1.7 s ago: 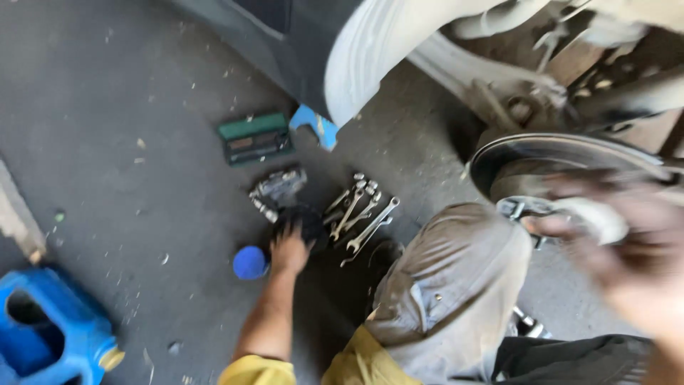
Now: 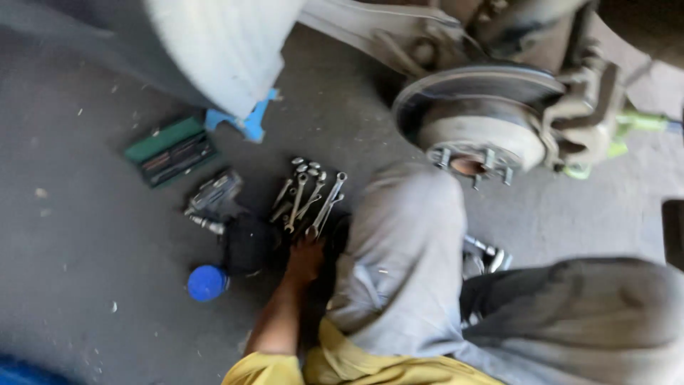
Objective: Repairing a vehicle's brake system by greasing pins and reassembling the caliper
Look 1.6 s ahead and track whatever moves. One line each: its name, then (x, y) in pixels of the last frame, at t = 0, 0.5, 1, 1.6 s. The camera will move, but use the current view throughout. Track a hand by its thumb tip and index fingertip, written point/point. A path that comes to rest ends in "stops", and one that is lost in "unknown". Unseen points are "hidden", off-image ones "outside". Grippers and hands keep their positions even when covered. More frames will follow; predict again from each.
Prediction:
long silver combination wrench: (325, 216) (316, 218) (296, 182) (230, 110)
left hand: (313, 263)/(319, 244) (312, 245)/(315, 248) (288, 229)/(288, 203) (245, 72)/(252, 73)

